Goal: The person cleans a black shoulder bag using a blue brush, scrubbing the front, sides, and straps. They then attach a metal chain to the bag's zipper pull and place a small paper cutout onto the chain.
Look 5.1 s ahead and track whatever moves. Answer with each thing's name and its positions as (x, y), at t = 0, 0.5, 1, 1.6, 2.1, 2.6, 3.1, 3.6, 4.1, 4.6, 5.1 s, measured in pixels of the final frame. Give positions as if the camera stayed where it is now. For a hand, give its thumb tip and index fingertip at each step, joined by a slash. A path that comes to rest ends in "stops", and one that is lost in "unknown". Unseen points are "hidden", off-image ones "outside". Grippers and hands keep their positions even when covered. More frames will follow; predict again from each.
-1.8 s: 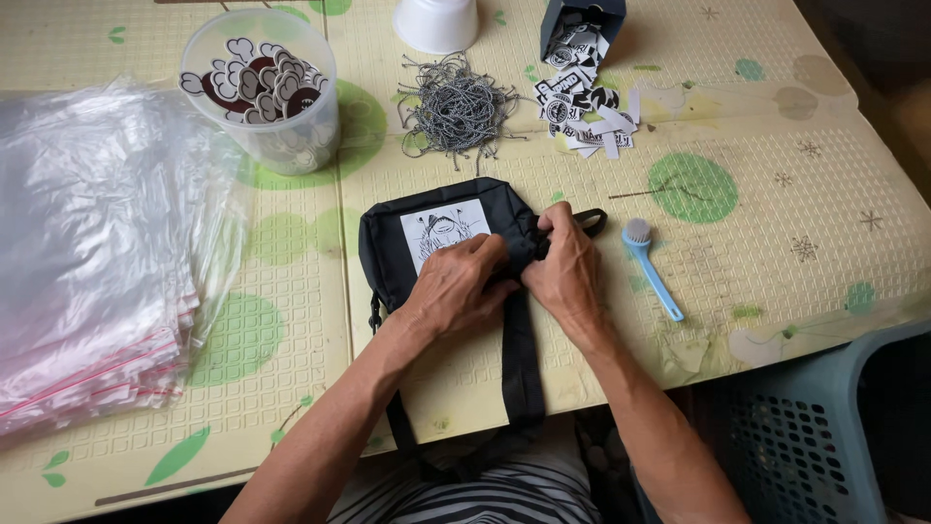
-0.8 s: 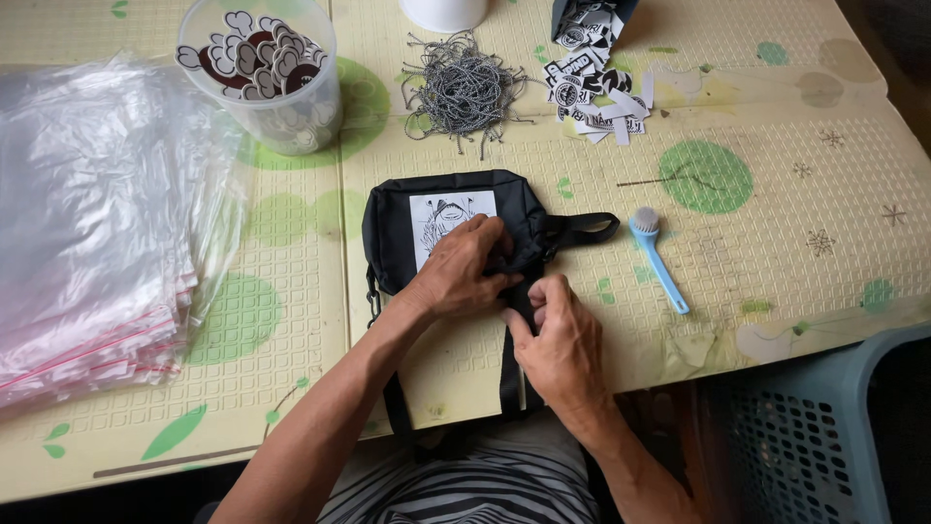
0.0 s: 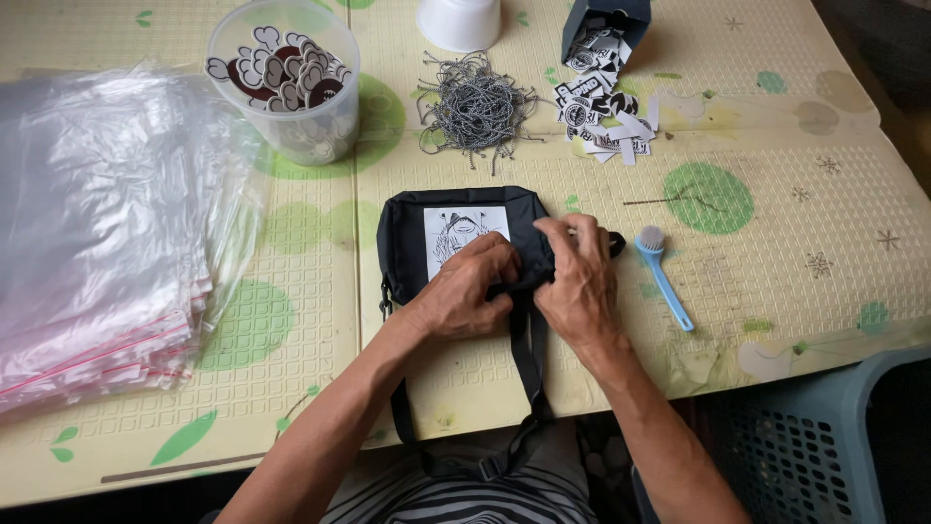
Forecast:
left hand: (505, 297)/(511, 284) (515, 301)/(514, 279) (521, 294)/(509, 277) (515, 275)/(508, 272) (518, 281)/(513, 274) (511, 279)/(510, 267) (503, 278)/(509, 258) (517, 301)/(523, 284) (508, 289)/(516, 272) (514, 289)/(524, 278) (510, 273)/(510, 256)
right hand: (551, 264)/(538, 227) (542, 258)/(541, 235) (511, 333)/(520, 332) (500, 319)/(509, 320) (527, 300)/(545, 285) (512, 309)/(528, 321) (491, 322)/(505, 313) (549, 269)/(574, 227) (543, 311)/(572, 299) (544, 284)/(549, 281) (527, 283)/(534, 294)

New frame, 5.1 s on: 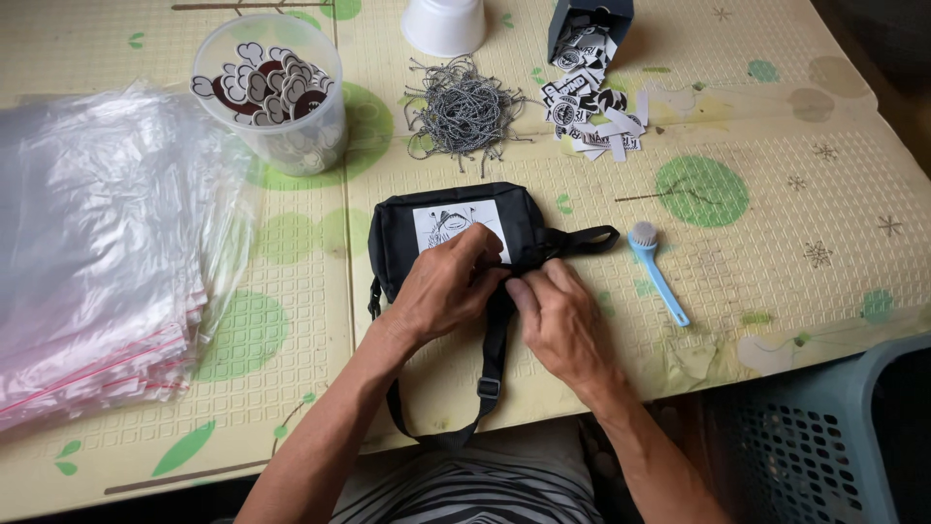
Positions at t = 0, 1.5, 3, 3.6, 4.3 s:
left hand: (495, 274)/(494, 257) (501, 297)/(500, 261) (515, 284)/(516, 286) (472, 286)/(482, 284) (462, 311)/(476, 286)
right hand: (513, 283)/(522, 294) (522, 241)/(525, 227) (526, 266)/(536, 248) (543, 258)/(536, 263) (497, 297)/(499, 304)

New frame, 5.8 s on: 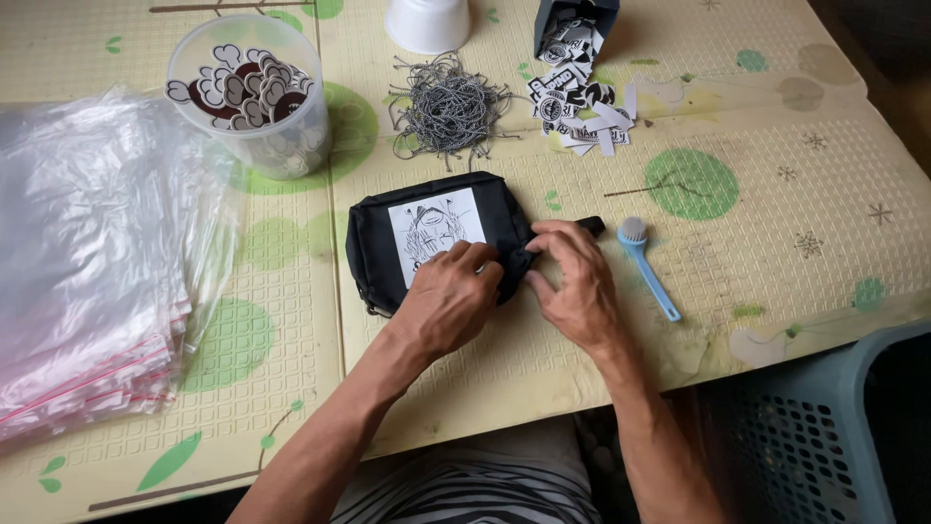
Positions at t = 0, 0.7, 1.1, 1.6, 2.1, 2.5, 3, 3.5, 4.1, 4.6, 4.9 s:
left hand: (489, 287)/(494, 284) (487, 273)/(484, 272) (482, 280)/(481, 279) (480, 288)/(480, 290) (480, 291)/(481, 293) (483, 287)/(478, 286) (481, 286)/(480, 286) (480, 295)/(483, 283) (480, 268)/(466, 210) (495, 254)/(467, 208) (488, 225)/(461, 194)
right hand: (527, 274)/(531, 252) (499, 283)/(519, 291) (523, 275)/(530, 283) (519, 270)/(530, 278) (523, 259)/(529, 231) (523, 282)/(530, 278) (503, 289)/(507, 290) (519, 289)/(531, 286) (451, 244)/(473, 203) (488, 198)/(484, 192) (508, 97)/(505, 95)

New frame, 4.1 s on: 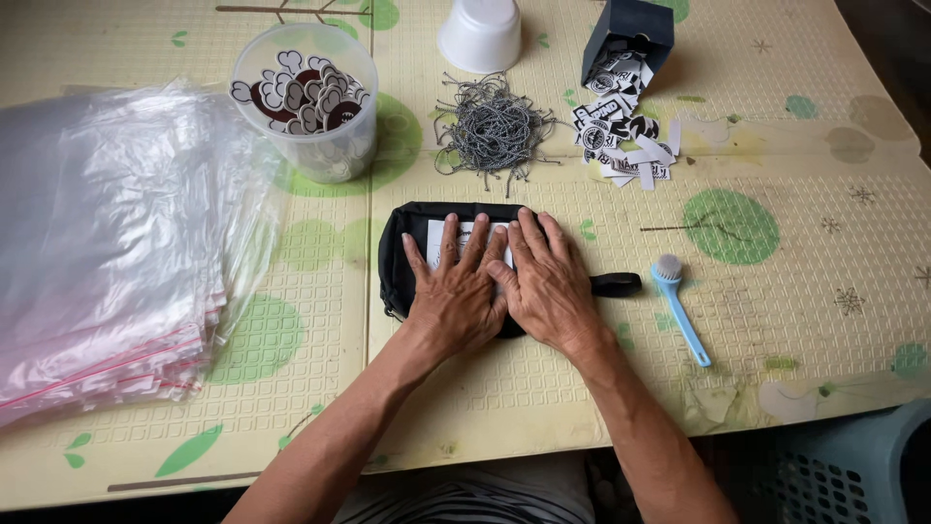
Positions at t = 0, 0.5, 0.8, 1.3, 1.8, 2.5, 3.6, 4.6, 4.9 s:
short thin metal chain: hidden hidden hidden hidden (527, 127) (513, 119) (468, 160) (454, 170) (460, 161)
left hand: (512, 293)/(502, 233) (528, 281)/(503, 231) (523, 250)/(498, 215) (520, 241)/(489, 206) (505, 233)/(489, 204) (476, 126)/(468, 114) (470, 131)/(469, 124) (447, 128)/(447, 120) (446, 121)/(440, 110)
right hand: (485, 266)/(510, 226) (526, 223)/(521, 216) (555, 125)/(552, 123) (538, 129)/(537, 123) (532, 124)/(529, 136) (539, 80)/(539, 99) (461, 135)/(465, 137) (459, 159)/(461, 154) (459, 126)/(453, 140)

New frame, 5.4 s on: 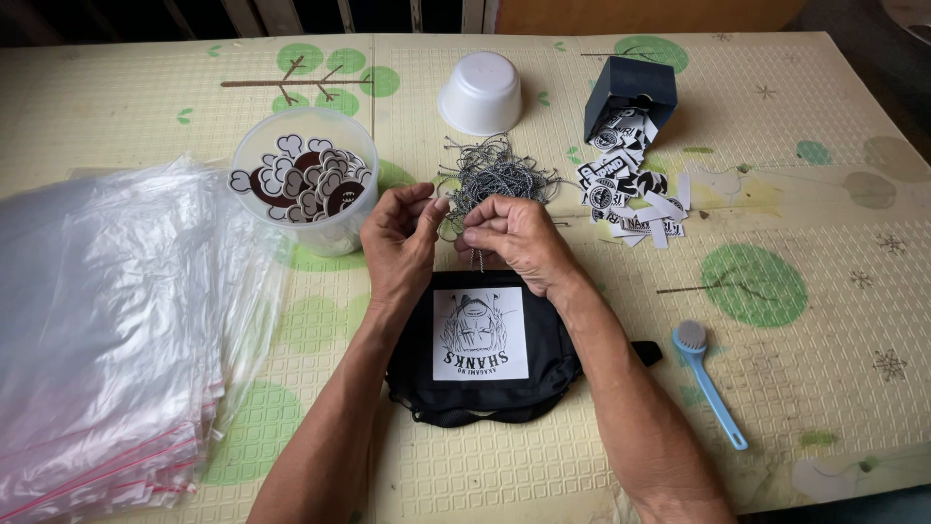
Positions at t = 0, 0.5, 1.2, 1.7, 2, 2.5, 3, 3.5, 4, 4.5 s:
short thin metal chain: (452, 233) (454, 236) (467, 229) (454, 217) (455, 215) (457, 216) (457, 217) (467, 225) (603, 332) (601, 390)
left hand: (445, 197)/(431, 186) (448, 202)/(432, 192) (462, 212)/(440, 201) (449, 203)/(437, 206) (444, 200)/(433, 198) (454, 211)/(435, 199) (449, 210)/(447, 208) (458, 211)/(452, 202) (591, 329)/(596, 307) (550, 403)/(564, 390)
right hand: (462, 234)/(465, 224) (468, 236)/(470, 226) (459, 242)/(464, 210) (453, 220)/(448, 217) (464, 213)/(458, 215) (464, 212)/(459, 219) (462, 213)/(454, 218) (475, 224)/(467, 230) (615, 325)/(611, 332) (615, 396)/(607, 401)

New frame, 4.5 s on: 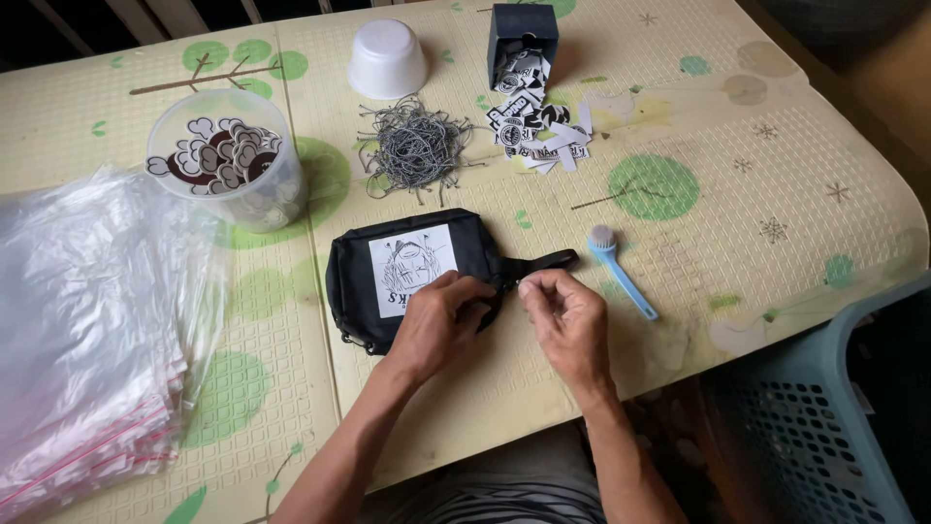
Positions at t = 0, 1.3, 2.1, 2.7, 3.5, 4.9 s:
short thin metal chain: (516, 285) (494, 303) (497, 299) (492, 300) (480, 299) (471, 294)
left hand: (482, 312)/(491, 297) (482, 302)/(492, 299) (485, 305)/(481, 298) (483, 305)/(476, 301) (475, 291)/(470, 298) (458, 289)/(444, 283)
right hand: (528, 288)/(523, 293) (500, 303)/(499, 311) (506, 298)/(500, 293) (503, 300)/(495, 301) (483, 302)/(481, 304) (481, 298)/(483, 308)

